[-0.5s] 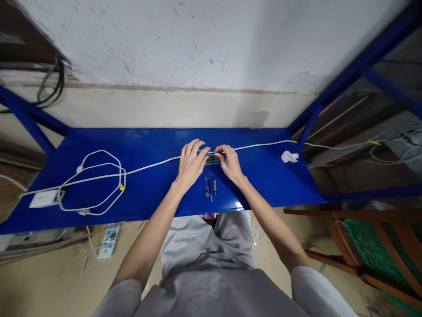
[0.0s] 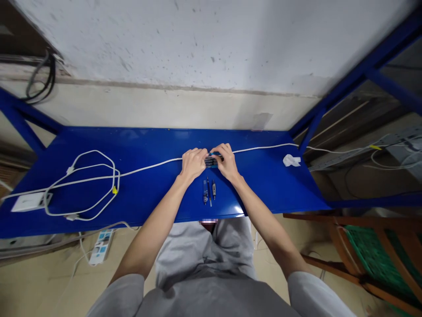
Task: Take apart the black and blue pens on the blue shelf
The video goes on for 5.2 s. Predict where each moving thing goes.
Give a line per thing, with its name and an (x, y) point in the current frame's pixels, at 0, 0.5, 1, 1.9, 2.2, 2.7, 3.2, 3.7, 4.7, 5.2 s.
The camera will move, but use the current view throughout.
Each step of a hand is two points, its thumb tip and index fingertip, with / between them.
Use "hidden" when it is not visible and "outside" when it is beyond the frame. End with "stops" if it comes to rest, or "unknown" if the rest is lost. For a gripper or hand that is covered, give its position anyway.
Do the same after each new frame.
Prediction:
blue pen with clear barrel: (208, 156) (209, 154) (208, 153) (211, 152) (210, 152) (200, 151) stops
blue pen grip tip: hidden hidden hidden hidden hidden (224, 151) (222, 153) (222, 153) (218, 157) (217, 157)
left hand: (204, 155)/(206, 159) (203, 154)/(205, 159) (204, 153)/(206, 158) (204, 156)/(214, 151) (211, 154)/(211, 153) (202, 150)/(203, 153) stops
right hand: (213, 153)/(211, 154) (212, 152)/(211, 151) (214, 151)/(212, 155) (220, 154)/(212, 152) (214, 154)/(211, 153) (222, 149)/(221, 153) (218, 151)/(219, 158) (220, 152)/(217, 153) (216, 155)/(215, 157) (215, 156)/(212, 157)

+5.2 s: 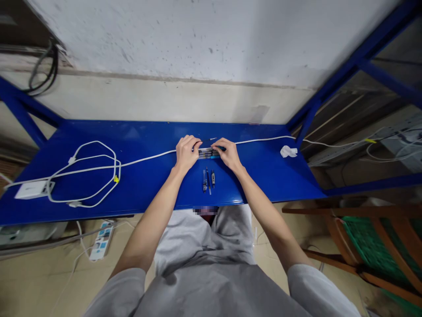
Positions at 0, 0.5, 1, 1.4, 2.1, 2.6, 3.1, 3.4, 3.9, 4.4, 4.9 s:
blue pen with clear barrel: (198, 143) (197, 143) (198, 143) (198, 142) (198, 142) (198, 142) (200, 143) (199, 142) (195, 140) (194, 178) (198, 182)
blue pen grip tip: (216, 147) (211, 153) (210, 173) (212, 170) (223, 175) (220, 178) stops
thin pen refill: (210, 139) (210, 140) (211, 140) (211, 140) (211, 141) (210, 140) (211, 142) (209, 142) (213, 161) (210, 172) (209, 177)
left hand: (201, 141)/(202, 145) (200, 142)/(201, 145) (201, 142)/(202, 145) (201, 142)/(202, 146) (201, 142)/(202, 146) (201, 142)/(202, 146) (202, 143)/(203, 147) (202, 142)/(204, 145) (199, 139)/(199, 136) (197, 169)/(196, 171) (197, 165)/(198, 168)
right hand: (214, 146)/(210, 148) (208, 154)/(208, 156) (207, 175)/(206, 177) (211, 173)/(208, 170) (220, 170)/(218, 168) (214, 170)/(217, 172) (217, 145)/(216, 141) (213, 135)/(213, 138) (216, 142)/(216, 145) (205, 163)/(207, 162) (208, 164)/(210, 160)

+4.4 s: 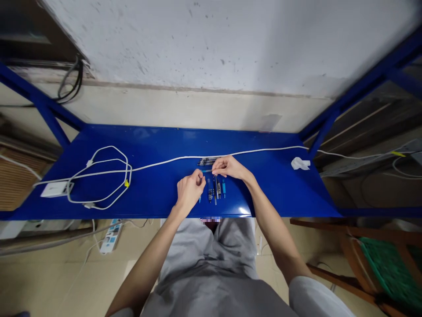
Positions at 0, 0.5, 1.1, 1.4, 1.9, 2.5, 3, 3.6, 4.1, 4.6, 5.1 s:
blue pen with clear barrel: (200, 187) (204, 191) stops
second blue pen with clear barrel: (208, 171) (211, 176) (217, 158) (210, 151) (211, 154) (215, 145) (213, 147) (215, 155) (214, 152) (206, 154) (205, 154)
left hand: (203, 178)/(202, 179) (203, 175)/(204, 177) (218, 157)/(217, 157) (211, 152)/(209, 157) (213, 152)/(212, 157) (213, 151)/(216, 153) (216, 153)/(219, 152) (211, 155)/(215, 157) (214, 152)/(215, 153) (207, 150)/(210, 153) (206, 150)/(209, 153)
right hand: (212, 174)/(213, 172) (215, 173)/(216, 169) (219, 155)/(221, 157) (217, 153)/(216, 157) (218, 153)/(217, 154) (218, 152)/(216, 151) (219, 152)/(216, 150) (221, 154)/(219, 156) (223, 154)/(216, 153) (229, 148)/(227, 152) (228, 149)/(226, 152)

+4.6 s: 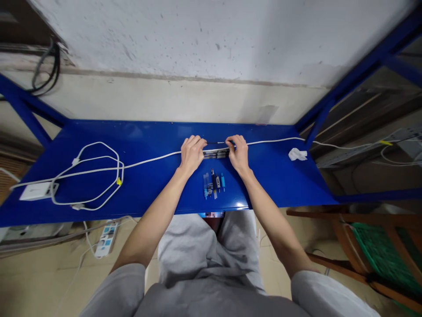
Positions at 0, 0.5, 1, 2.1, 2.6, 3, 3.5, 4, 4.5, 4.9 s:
second blue pen with clear barrel: (204, 144) (202, 145) (203, 144) (202, 143) (203, 145) (204, 145) (203, 143) (199, 148) (191, 174) (199, 181)
second blue pen grip tip: (231, 144) (230, 145) (217, 156) (218, 162) (229, 171) (226, 176) stops
second thin pen refill: (216, 143) (215, 144) (215, 142) (215, 142) (216, 143) (215, 143) (221, 141) (224, 159) (218, 169) (215, 176)
left hand: (205, 143)/(207, 146) (203, 143)/(206, 147) (203, 143)/(206, 146) (202, 143)/(206, 146) (205, 144)/(207, 148) (206, 145)/(209, 147) (207, 144)/(212, 139) (205, 142)/(203, 142) (195, 163)/(192, 168) (199, 171)/(196, 178)
right hand: (227, 140)/(225, 145) (226, 141)/(224, 144) (216, 157)/(215, 160) (220, 165)/(215, 165) (229, 171)/(227, 170) (222, 137)/(222, 138) (235, 132)/(235, 135) (226, 140)/(227, 139) (215, 156)/(217, 153) (210, 167)/(214, 163)

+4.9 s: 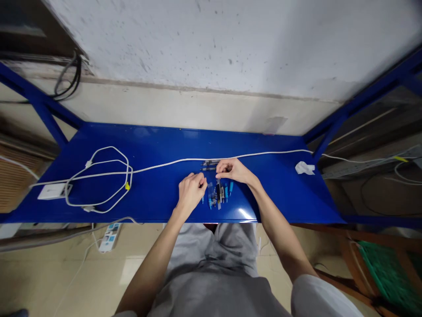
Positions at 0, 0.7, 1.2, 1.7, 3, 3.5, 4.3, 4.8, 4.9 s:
black pen with clear barrel: (210, 170) (215, 170) (224, 158) (220, 155) (222, 154) (222, 153) (201, 163) (198, 168) (198, 167)
black pen grip tip: hidden hidden hidden hidden hidden (232, 154) (234, 165) (222, 185) (223, 182)
left hand: (203, 180)/(201, 187) (207, 170)/(204, 177) (224, 160)/(225, 156) (214, 155)/(218, 156) (217, 154)/(219, 155) (211, 155)/(221, 151) (201, 160)/(203, 162) (197, 168)/(202, 169) (197, 168)/(202, 170)
right hand: (215, 178)/(219, 174) (219, 174)/(221, 171) (225, 159)/(225, 157) (225, 154)/(223, 157) (223, 155)/(222, 153) (229, 153)/(226, 154) (231, 165)/(228, 168) (217, 186)/(216, 188) (215, 187)/(215, 186)

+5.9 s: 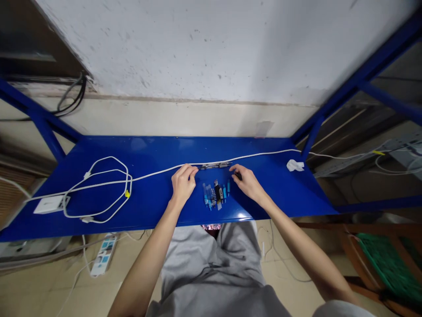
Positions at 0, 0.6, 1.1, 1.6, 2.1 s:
black pen with clear barrel: (195, 169) (196, 170) (205, 167) (197, 185) (197, 186)
black pen grip tip: (236, 175) (233, 184) stops
third thin pen refill: (206, 167) (207, 168) (220, 163) (223, 180) (220, 184)
left hand: (195, 169)/(199, 171) (196, 170)/(200, 172) (209, 169)/(214, 163) (200, 176)/(198, 177) (199, 175)/(198, 176)
right hand: (232, 176)/(228, 173) (233, 175)/(231, 173) (229, 154)/(227, 155) (219, 168)/(220, 164) (215, 173)/(217, 170)

